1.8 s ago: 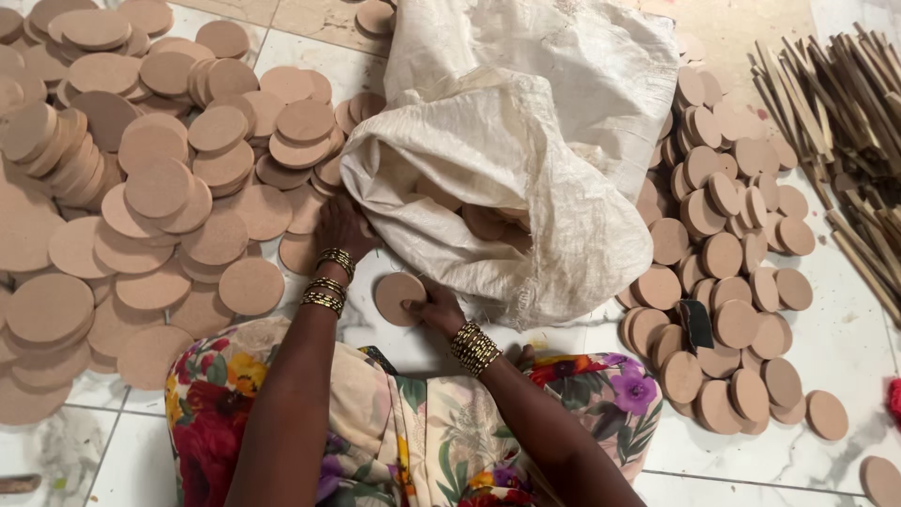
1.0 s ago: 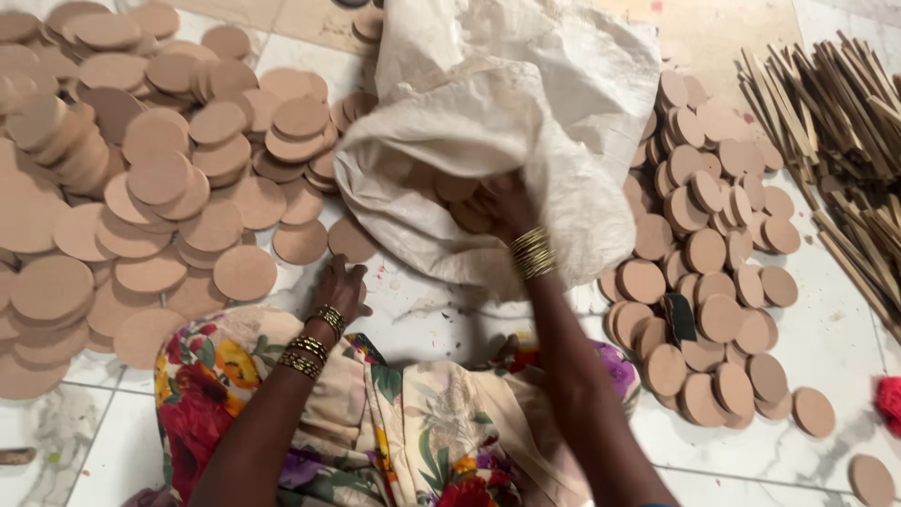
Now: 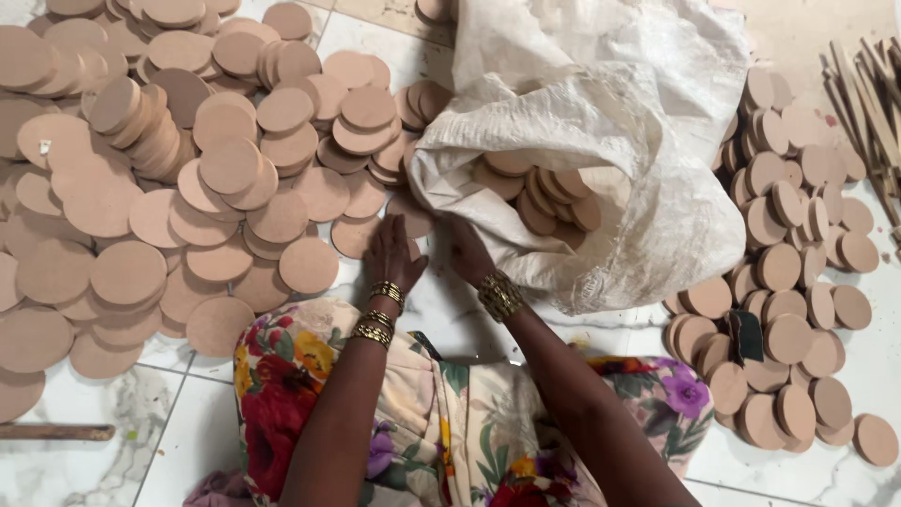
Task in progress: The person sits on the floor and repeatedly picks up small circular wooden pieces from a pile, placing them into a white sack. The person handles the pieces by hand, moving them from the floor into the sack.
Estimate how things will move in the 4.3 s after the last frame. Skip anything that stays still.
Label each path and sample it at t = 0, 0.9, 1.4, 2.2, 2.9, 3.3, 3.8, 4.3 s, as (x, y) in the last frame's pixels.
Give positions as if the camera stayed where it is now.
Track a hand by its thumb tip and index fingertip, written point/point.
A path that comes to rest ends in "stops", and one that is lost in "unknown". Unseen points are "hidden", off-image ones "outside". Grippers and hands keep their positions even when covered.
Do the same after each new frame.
white woven sack: (584, 155) (592, 151) (581, 145) (603, 144) (600, 144) (594, 142) (567, 159) (567, 159)
left hand: (426, 258)/(400, 211) (434, 238)/(403, 194) (449, 249)/(423, 211) (528, 192)/(517, 191) (443, 194)/(418, 145) (441, 224)/(412, 180) (442, 289)/(423, 231) (444, 307)/(422, 252)
right hand: (445, 236)/(437, 215) (482, 215)/(496, 181) (564, 204)/(566, 185) (475, 189)/(476, 181) (451, 116)/(460, 105) (431, 143)/(439, 127) (431, 248)/(433, 214) (480, 281)/(492, 235)

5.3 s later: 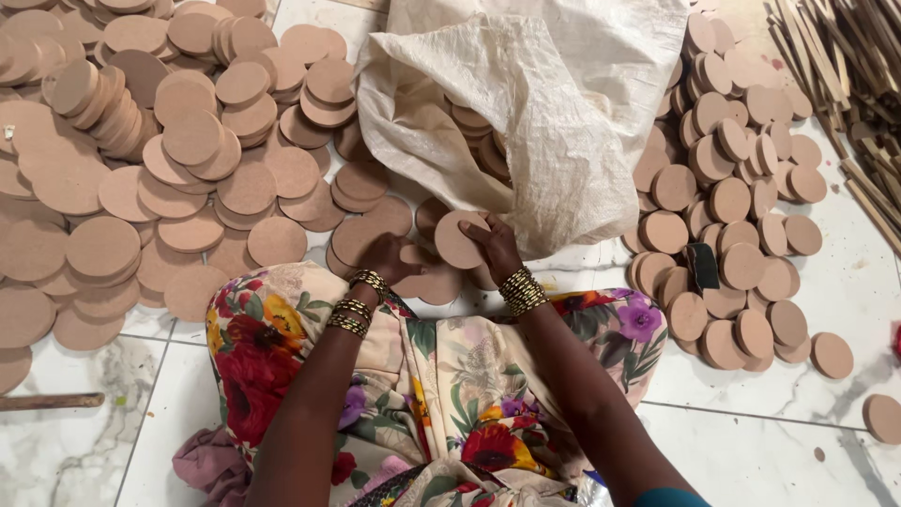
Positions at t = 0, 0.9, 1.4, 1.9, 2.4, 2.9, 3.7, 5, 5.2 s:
round wooden disc: hidden hidden hidden hidden hidden hidden hidden (390, 214) (372, 216)
round wooden disc: hidden (437, 220) (446, 237) (455, 255) (415, 252) (489, 151) hidden hidden hidden
left hand: (432, 269)/(418, 236) (375, 215)/(337, 199) (397, 257)/(344, 218) (397, 210)/(374, 203) (393, 205)/(390, 201) (351, 190)/(349, 190) (350, 187)/(351, 184) (379, 204)/(382, 192) (359, 201)/(363, 194)
right hand: (464, 224)/(462, 218) (494, 140)/(495, 142) (412, 215)/(407, 186) (452, 247)/(463, 231) (412, 241)/(418, 218) (497, 130)/(498, 127) (347, 190)/(346, 150) (376, 188)/(387, 152) (404, 204)/(410, 187)

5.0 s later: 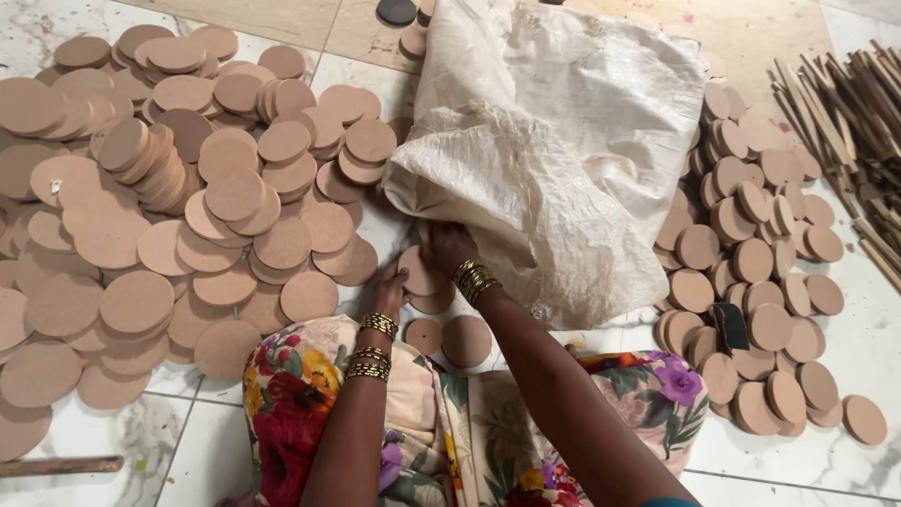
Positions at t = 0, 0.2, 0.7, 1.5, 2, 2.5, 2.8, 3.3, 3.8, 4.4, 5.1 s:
white woven sack: (546, 162) (546, 162) (546, 162) (545, 158) (542, 161) (545, 156) (568, 139) (549, 166) (541, 183) stops
round wooden disc: (521, 327) (521, 327) (521, 327) (521, 327) (521, 327) (521, 327) (521, 327) (521, 327) (520, 324) (493, 285) (529, 215)
round wooden disc: (421, 269) (402, 270) (406, 269) (401, 261) stops
left hand: (411, 259)/(412, 246) (391, 256)/(393, 247) (394, 255)/(394, 260) (462, 236)/(427, 235) (448, 244)/(445, 241) (446, 247)/(442, 244) (448, 245)/(442, 250) (451, 241)/(446, 246) (407, 254)/(397, 241) (425, 279)/(386, 235) (426, 275)/(388, 233)
right hand: (408, 243)/(420, 209) (436, 260)/(441, 243) (514, 206)/(515, 192) (533, 216)/(535, 201) (510, 212)/(508, 198) (527, 171)/(525, 157) (594, 98)/(598, 82) (508, 212)/(499, 197) (520, 332)/(507, 293) (506, 271)/(514, 267) (435, 285)/(429, 262)

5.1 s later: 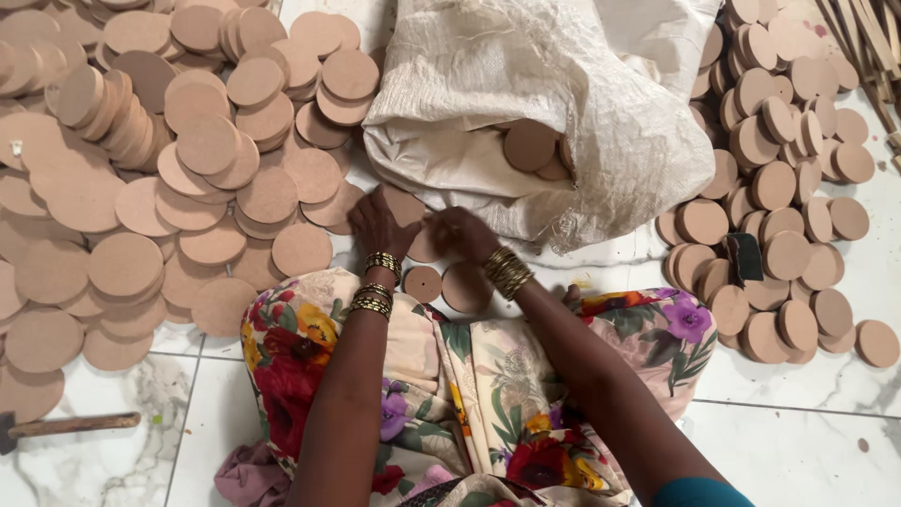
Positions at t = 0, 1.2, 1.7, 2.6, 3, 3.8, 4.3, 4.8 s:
small wooden disc with hole: (422, 283) (422, 283) (422, 283) (422, 283) (422, 283) (422, 283) (422, 283) (443, 294)
round wooden disc: (466, 286) (466, 286) (466, 286) (466, 286) (467, 274) (467, 253) (474, 258) (468, 266)
round wooden disc: (401, 207) (443, 229) (451, 225) hidden hidden hidden hidden hidden
round wooden disc: (425, 242) (442, 261) (449, 268) (447, 234) (435, 240) (445, 240) (454, 245) (453, 249)
left hand: (423, 221)/(378, 178) (451, 228)/(436, 219) (453, 237)/(453, 206) (451, 228)/(448, 201) (443, 231)/(435, 210) (453, 219)/(455, 209) (435, 303)/(432, 279) (448, 306)/(436, 266)
right hand: (432, 231)/(424, 207) (442, 231)/(447, 233) (460, 239)/(460, 234) (461, 197)/(451, 189) (446, 305)/(439, 281) (464, 245)/(468, 223) (465, 251)/(472, 227) (463, 256)/(468, 237)

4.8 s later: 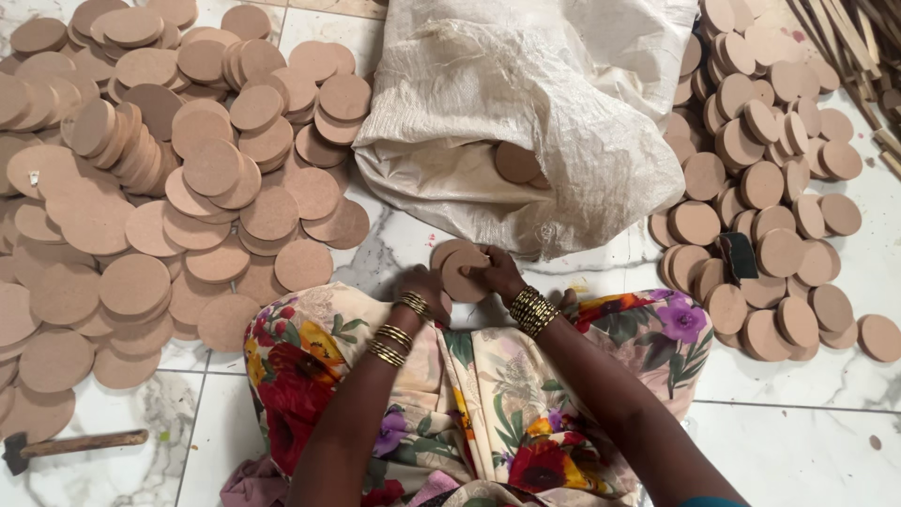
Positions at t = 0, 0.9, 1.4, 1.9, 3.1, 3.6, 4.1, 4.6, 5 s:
round wooden disc: (466, 275) (489, 180) hidden hidden hidden hidden hidden hidden hidden
left hand: (448, 315)/(435, 276) (434, 192)/(427, 173) (397, 178)/(403, 177) (372, 189)/(377, 185) (375, 201)/(321, 170) (272, 282)/(195, 264) (320, 342)/(283, 296) (295, 226)/(269, 227) (388, 242)/(363, 228)
right hand: (460, 265)/(466, 247) (499, 159)/(497, 152) (437, 220)/(432, 217) (371, 305)/(352, 293) (451, 254)/(450, 243) (455, 261)/(458, 246) (456, 263)/(459, 249) (449, 257)/(456, 249) (451, 255)/(453, 246)

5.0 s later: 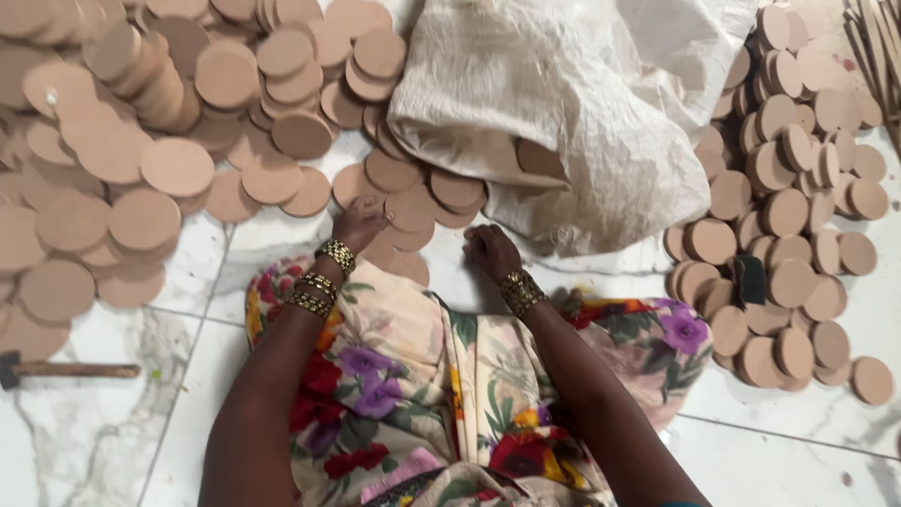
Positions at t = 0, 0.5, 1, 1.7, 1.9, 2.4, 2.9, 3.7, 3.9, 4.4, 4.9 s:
round wooden disc: hidden (412, 268) (398, 263) (448, 238) (482, 228) (448, 264) (486, 180) hidden hidden hidden hidden
round wooden disc: (411, 208) (411, 208) (411, 208) (411, 208) (411, 208) (411, 208) (411, 208) (422, 215) (425, 222) (419, 215) (432, 231)
round wooden disc: hidden (456, 185) (456, 185) (456, 185) (456, 185) (456, 185) (454, 185) (450, 185) (439, 189) (470, 216) (450, 250)
left hand: (402, 215)/(377, 197) (419, 250)/(388, 208) (416, 246)/(388, 224) (420, 260)/(410, 240) (415, 248)/(404, 227) (427, 216)/(426, 205) (419, 197)/(407, 193) (432, 208)/(415, 189) (435, 220)/(419, 195) (422, 204)/(417, 193) (435, 221)/(439, 214)
right hand: (462, 237)/(465, 229) (428, 255)/(422, 243) (411, 255)/(410, 257) (458, 239)/(458, 226) (496, 217)/(494, 218) (442, 248)/(444, 237) (503, 170)/(505, 165) (446, 215)/(439, 162) (430, 213)/(449, 156) (474, 220)/(472, 217) (444, 254)/(448, 230)

